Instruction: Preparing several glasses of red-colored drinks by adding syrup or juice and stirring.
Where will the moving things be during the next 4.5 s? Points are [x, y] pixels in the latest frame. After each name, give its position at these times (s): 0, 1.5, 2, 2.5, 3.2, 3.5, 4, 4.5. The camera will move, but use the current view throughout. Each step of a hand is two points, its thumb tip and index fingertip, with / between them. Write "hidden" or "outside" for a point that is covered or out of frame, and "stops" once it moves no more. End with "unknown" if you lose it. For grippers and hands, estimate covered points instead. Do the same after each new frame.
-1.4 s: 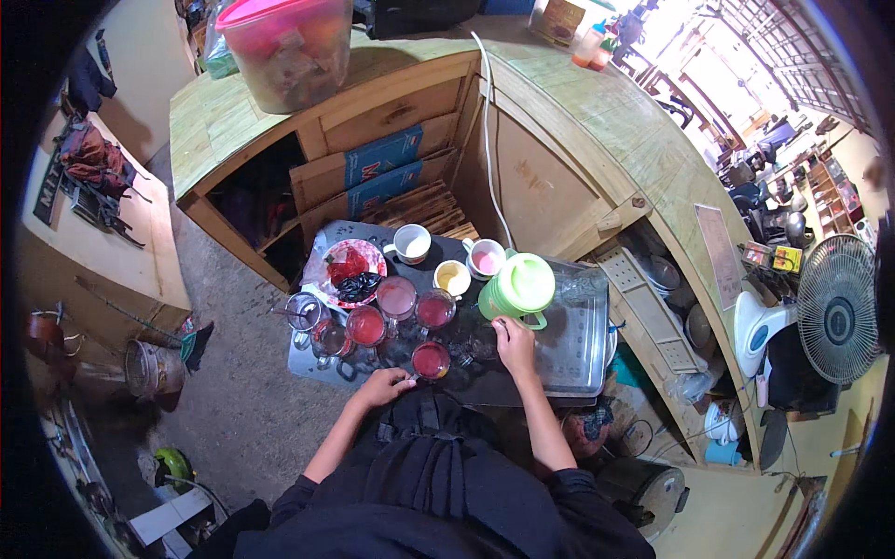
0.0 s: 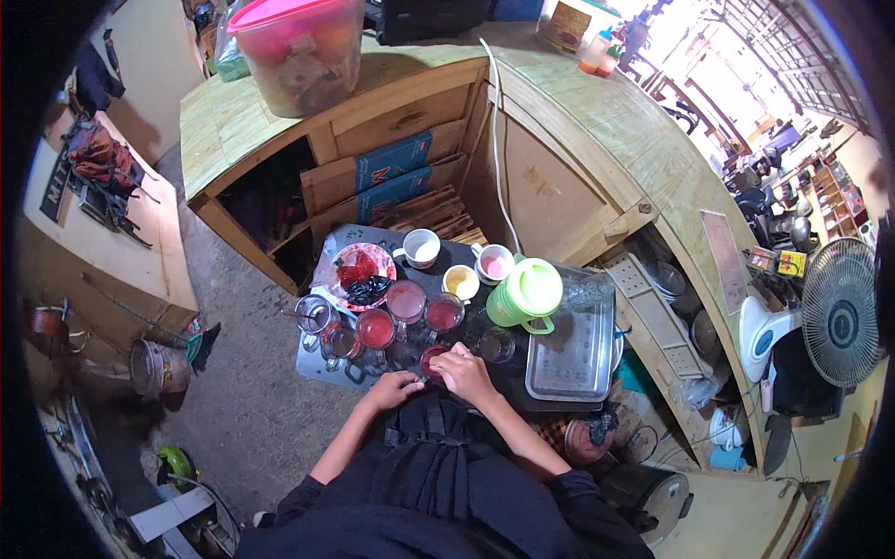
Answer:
glass mug of dark red drink: [435, 362] [406, 357] stops
clear patterned glass mug: [583, 291] [587, 296] [598, 291] [540, 331] [463, 395] [451, 384] [458, 366] [466, 366]
dark-looking glass mug: [494, 344] [494, 344] [494, 344] [495, 345] [497, 346] [485, 322] stops
left hand: [426, 387]/[423, 383] [399, 381]/[408, 386] [384, 383]/[381, 378] [464, 352]/[483, 336] [440, 409]/[439, 412] [434, 400]/[437, 404] [446, 388]/[445, 386] [355, 354]/[360, 344]
right hand: [443, 367]/[440, 363] [589, 303]/[611, 292] [600, 292]/[622, 277] [528, 380]/[587, 371] [482, 366]/[507, 350] [478, 342]/[500, 329] [498, 363]/[509, 353] [512, 375]/[522, 365]

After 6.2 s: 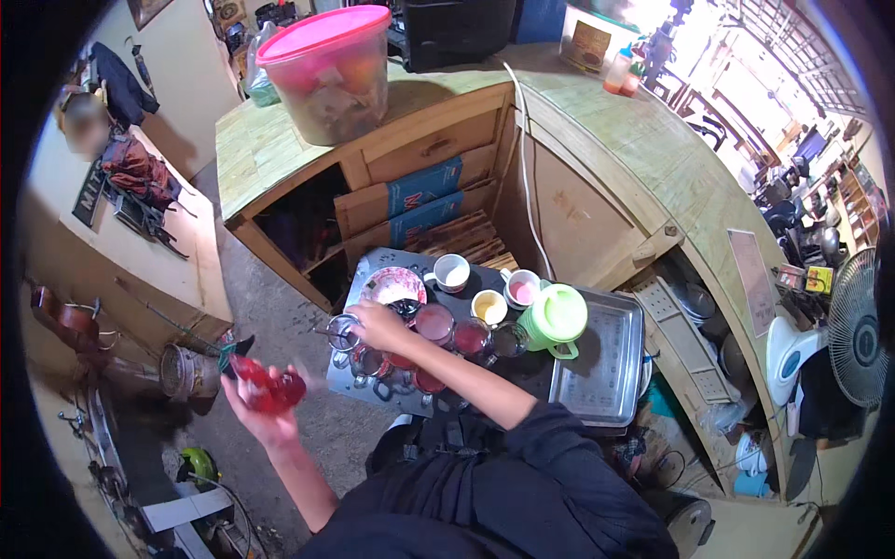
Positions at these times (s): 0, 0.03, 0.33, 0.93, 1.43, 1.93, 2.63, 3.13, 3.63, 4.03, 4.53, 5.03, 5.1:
plastic bag of red syrup: [271, 389] [272, 397] [261, 423] [258, 398] [256, 402] [257, 400] [256, 399] [257, 407] [257, 397] [285, 385] [365, 364] [444, 363] [449, 366]
metal spoon: [329, 333] [329, 333] [323, 342] [340, 332] [332, 321] [334, 324] [348, 309] [333, 330] [338, 334] [346, 313] [451, 339] [531, 390] [528, 393]
left hand: [230, 385]/[246, 367] [232, 393]/[247, 375] [240, 416]/[240, 407] [242, 389]/[240, 384] [239, 393]/[240, 390] [241, 391]/[241, 389] [242, 389]/[240, 387] [242, 397]/[240, 396] [248, 389]/[245, 385] [291, 376]/[281, 371] [381, 369]/[363, 346] [446, 380]/[443, 348] [449, 382]/[447, 351]
right hand: [357, 335]/[353, 317] [345, 337]/[340, 316] [333, 349]/[325, 339] [349, 332]/[345, 329] [345, 329]/[339, 328] [343, 330]/[339, 329] [355, 309]/[352, 305] [346, 337]/[342, 335] [363, 343]/[352, 339] [376, 319]/[371, 312] [482, 373]/[467, 362] [534, 416]/[537, 425] [535, 419]/[541, 427]

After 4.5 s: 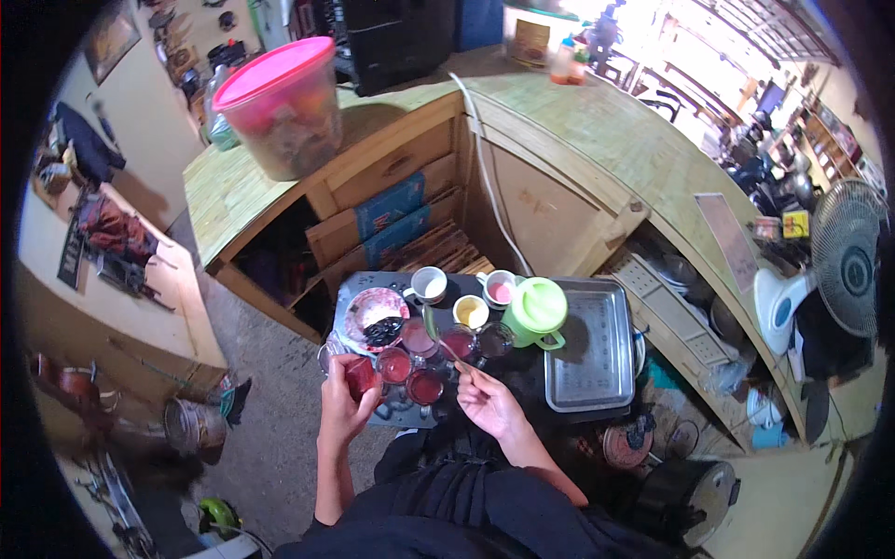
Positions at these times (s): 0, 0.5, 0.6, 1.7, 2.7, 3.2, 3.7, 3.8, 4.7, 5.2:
plastic bag of red syrup: [361, 377] [431, 366] [435, 368] [459, 362] [468, 359] [430, 318] [425, 317] [424, 317] [422, 318] [329, 341]
metal spoon: [442, 344] [527, 383] [525, 387] [493, 374] [493, 384] [501, 393] [499, 397] [499, 397] [507, 395] [513, 386]
left hand: [378, 382]/[358, 362] [443, 384]/[436, 353] [446, 386]/[440, 356] [450, 372]/[450, 357] [453, 361]/[452, 353] [464, 377]/[464, 369] [457, 375]/[464, 366] [457, 375]/[464, 366] [462, 382]/[459, 367] [350, 350]/[339, 339]
right hand: [477, 373]/[462, 365] [536, 409]/[541, 417] [538, 412]/[544, 419] [512, 406]/[501, 420] [514, 406]/[504, 422] [523, 417]/[513, 433] [522, 421]/[513, 435] [522, 421]/[513, 435] [529, 419]/[519, 435] [535, 409]/[524, 426]

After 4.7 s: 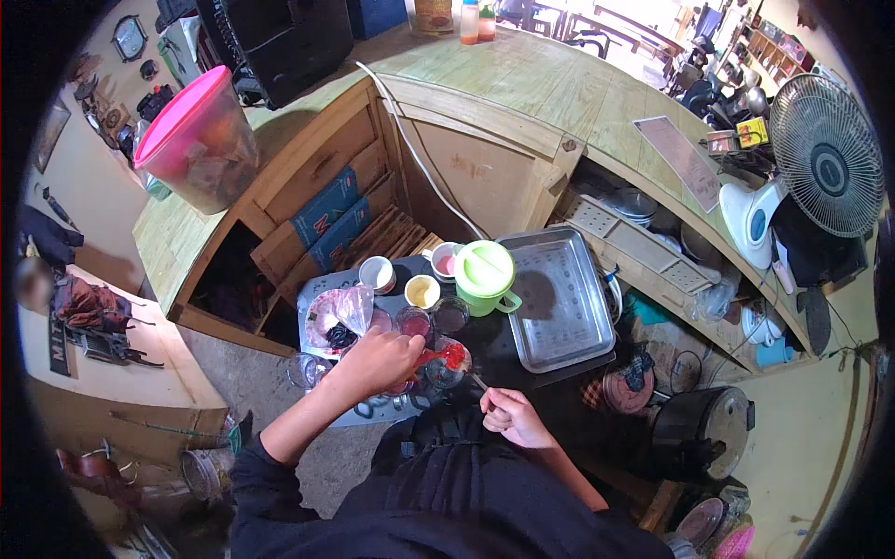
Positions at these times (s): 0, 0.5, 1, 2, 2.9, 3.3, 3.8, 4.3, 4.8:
clear patterned glass mug: [445, 370] [445, 370] [445, 370] [445, 370] [448, 362] [447, 371] [448, 365] [432, 374] [435, 353]
plastic bag of red syrup: [361, 312] [285, 355] [288, 353] [326, 320] stops
metal spoon: [468, 370] [474, 359] [475, 359] [463, 373] [471, 366] [476, 355] [479, 331] [455, 361] [440, 358]
left hand: [417, 366]/[409, 352] [306, 360]/[294, 352] [304, 357]/[290, 348] [437, 409]/[436, 402] [442, 382]/[439, 386] [440, 349]/[437, 368] [437, 316]/[435, 339] [408, 318]/[397, 339] [395, 311]/[388, 328]
right hand: [497, 390]/[491, 409] [502, 378]/[496, 397] [502, 379]/[495, 395] [479, 373]/[488, 387] [485, 360]/[491, 362] [494, 345]/[498, 347] [500, 321]/[502, 326] [506, 361]/[499, 352] [474, 373]/[478, 367]

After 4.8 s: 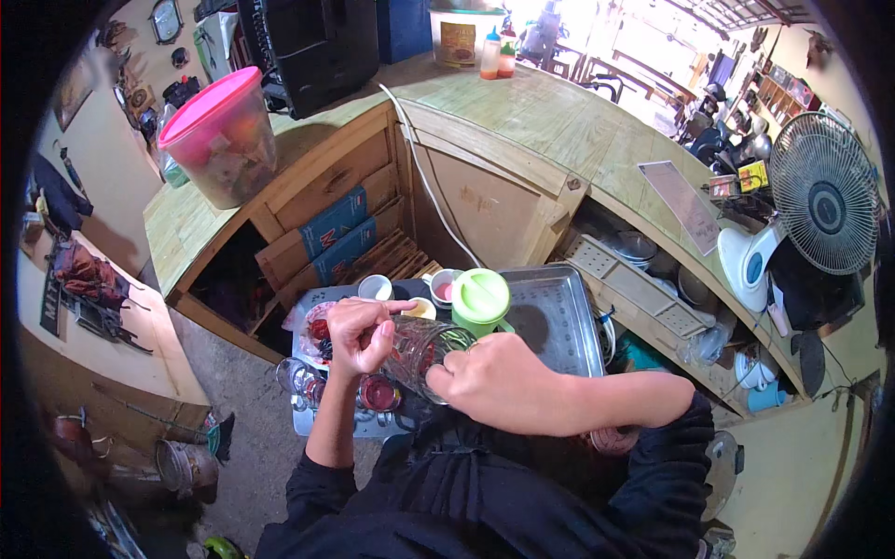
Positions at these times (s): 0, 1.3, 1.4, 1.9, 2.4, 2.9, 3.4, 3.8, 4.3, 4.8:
clear patterned glass mug: [425, 355] [424, 344] [429, 346] [420, 345] [421, 344] [415, 338] [416, 333] [399, 333] [398, 326] [400, 336]
metal spoon: [429, 369] [422, 360] [426, 360] [427, 352] [428, 344] [409, 347] [411, 346] [407, 334] [409, 331] hidden
left hand: [391, 319]/[382, 336] [383, 313]/[382, 323] [382, 304]/[383, 318] [390, 299]/[390, 320] [371, 309]/[377, 322] [372, 315]/[379, 327] [349, 310]/[365, 320] [329, 311]/[349, 323] [370, 270]/[371, 290] [388, 259]/[382, 280]
right hand: [461, 388]/[465, 382] [464, 376]/[470, 366] [469, 376]/[476, 365] [460, 372]/[467, 366] [454, 355]/[466, 362] [436, 369]/[454, 373] [449, 373]/[454, 368] [442, 346]/[453, 354] [456, 351]/[459, 342] [433, 320]/[433, 313]

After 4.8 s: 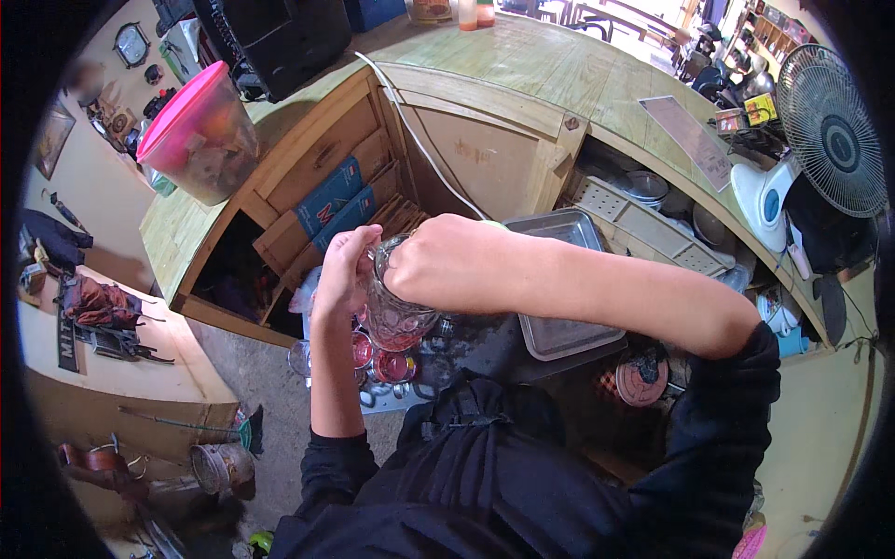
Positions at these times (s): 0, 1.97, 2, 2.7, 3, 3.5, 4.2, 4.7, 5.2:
clear patterned glass mug: [396, 305] [486, 355] [486, 354] [474, 366] stops
plastic bag of red syrup: [325, 302] [325, 302] [325, 302] [325, 302] [325, 302] [336, 299] [322, 288] [352, 295] [377, 299]
metal spoon: hidden [498, 359] [498, 358] [485, 369] [489, 369] [490, 372] [491, 357] [442, 301] hidden
left hand: [375, 225]/[371, 248] [466, 356]/[458, 372] [466, 356]/[458, 371] [456, 379]/[450, 373] [388, 361]/[392, 353] [336, 304]/[330, 295] [321, 292]/[317, 283] [349, 299]/[347, 285] [379, 303]/[380, 294]
right hand: [426, 283]/[425, 275] [512, 359]/[521, 360] [511, 360]/[521, 361] [499, 370]/[512, 371] [504, 368]/[520, 373] [511, 370]/[524, 377] [525, 359]/[526, 374] [494, 320]/[475, 337] unknown

